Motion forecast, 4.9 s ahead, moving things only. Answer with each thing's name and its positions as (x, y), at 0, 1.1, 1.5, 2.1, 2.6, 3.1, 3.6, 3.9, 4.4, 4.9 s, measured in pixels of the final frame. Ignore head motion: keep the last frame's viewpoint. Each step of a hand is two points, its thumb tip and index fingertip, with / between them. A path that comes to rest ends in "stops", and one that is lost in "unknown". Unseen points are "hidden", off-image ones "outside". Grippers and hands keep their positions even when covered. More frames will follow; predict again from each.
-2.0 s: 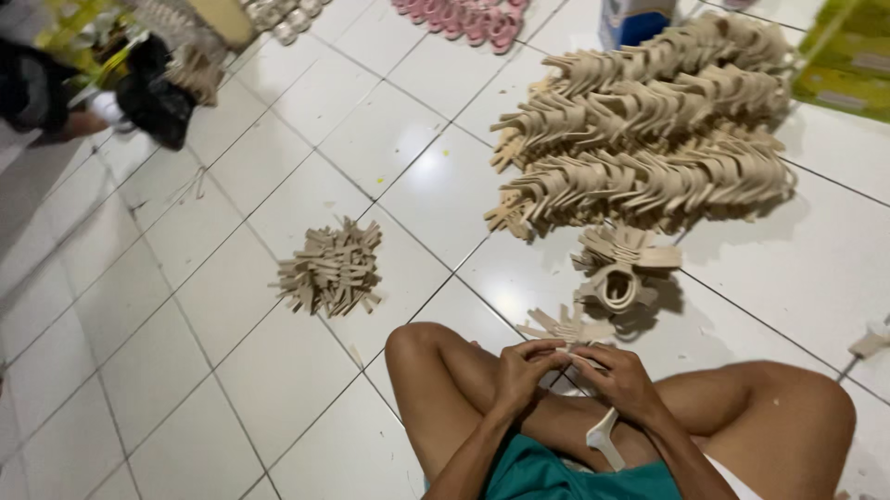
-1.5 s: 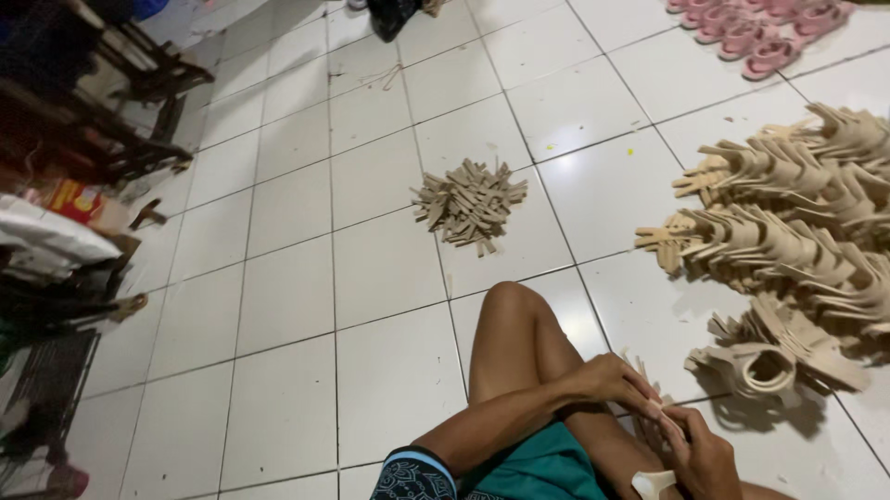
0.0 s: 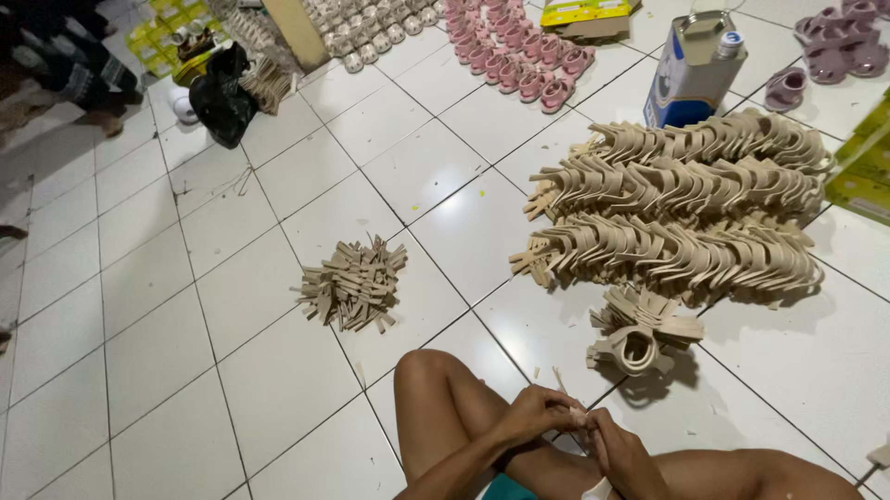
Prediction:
beige sandal upper with heel strap: (574, 414) (562, 396) (559, 406) (567, 392) (572, 393) (568, 376) (582, 382) (590, 386) (686, 323) hidden
small orange sticker: hidden hidden hidden (556, 397) (531, 377) hidden hidden hidden hidden (547, 408)
left hand: (581, 418)/(581, 414) (579, 462)/(578, 428) (581, 454)/(588, 432) (551, 403)/(558, 411) (514, 374)/(529, 380) (573, 384)/(578, 399) (553, 367)/(559, 374) (585, 389)/(588, 397) (551, 386)/(571, 406) (532, 401)/(544, 412)
right hand: (590, 428)/(590, 416) (576, 400)/(568, 403) (580, 401)/(574, 396) (576, 411)/(572, 394) (581, 415)/(588, 410) (588, 406)/(601, 385) (558, 358)/(564, 344) (591, 389)/(596, 376) (725, 355)/(733, 339) (710, 387)/(730, 376)

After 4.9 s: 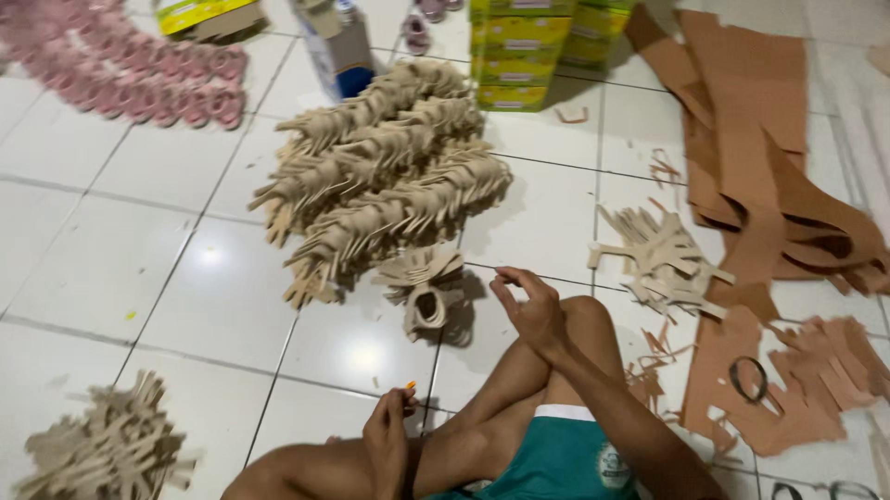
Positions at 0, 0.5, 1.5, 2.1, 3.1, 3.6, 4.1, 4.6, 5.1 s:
beige sandal heel strap: hidden (660, 252) (419, 375) (417, 369) (461, 359) (454, 365) (447, 358) (437, 352) (437, 357)
beige woven sandal front piece: hidden hidden hidden hidden hidden (175, 441) (174, 447) (389, 333) (413, 331)
small orange sticker: (410, 386) (400, 393) hidden hidden (445, 367) (436, 370) (432, 368) (425, 359) hidden
left hand: (395, 393)/(411, 391) (394, 390)/(402, 391) (405, 369)/(402, 367) (411, 351)/(408, 352) (131, 454)/(89, 457) (179, 429)/(166, 418) (137, 456)/(128, 463) (397, 359)/(398, 345) (422, 363)/(418, 352)
right hand: (495, 284)/(501, 268) (619, 257)/(657, 247) (430, 374)/(417, 350) (425, 365)/(418, 355) (459, 360)/(458, 353) (441, 371)/(440, 365) (437, 361)/(437, 357) (429, 353)/(427, 350) (432, 361)/(426, 359)

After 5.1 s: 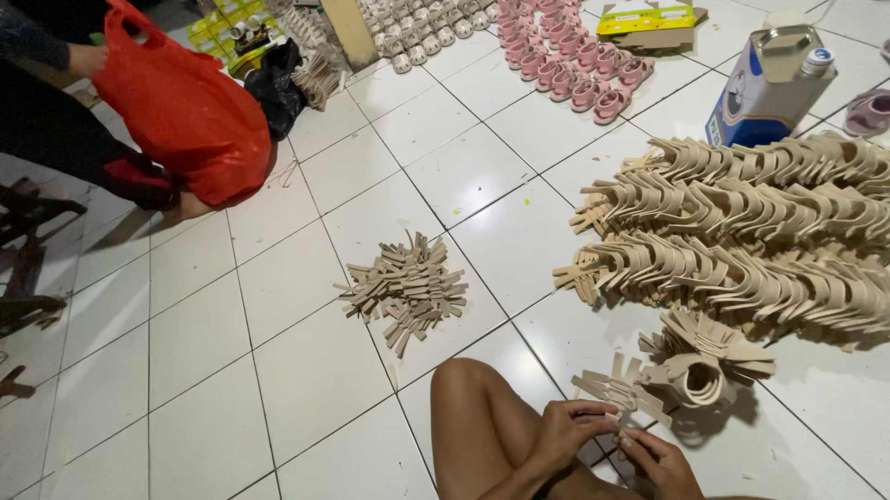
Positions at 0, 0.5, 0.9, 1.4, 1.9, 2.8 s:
beige sandal heel strap: (626, 433) (620, 441) (615, 447) (621, 441) (624, 437) (656, 499)
beige woven sandal front piece: (622, 390) (618, 409) (607, 419) (605, 413) (623, 398) (613, 404)
left hand: (610, 424)/(613, 412) (615, 439)/(615, 424) (611, 448)/(611, 432) (612, 441)/(610, 429) (615, 420)/(618, 413) (630, 478)/(643, 451)
right hand: (617, 432)/(609, 424) (622, 449)/(618, 428) (617, 445)/(623, 439) (623, 444)/(624, 434) (611, 440)/(621, 416) (644, 410)/(629, 410)

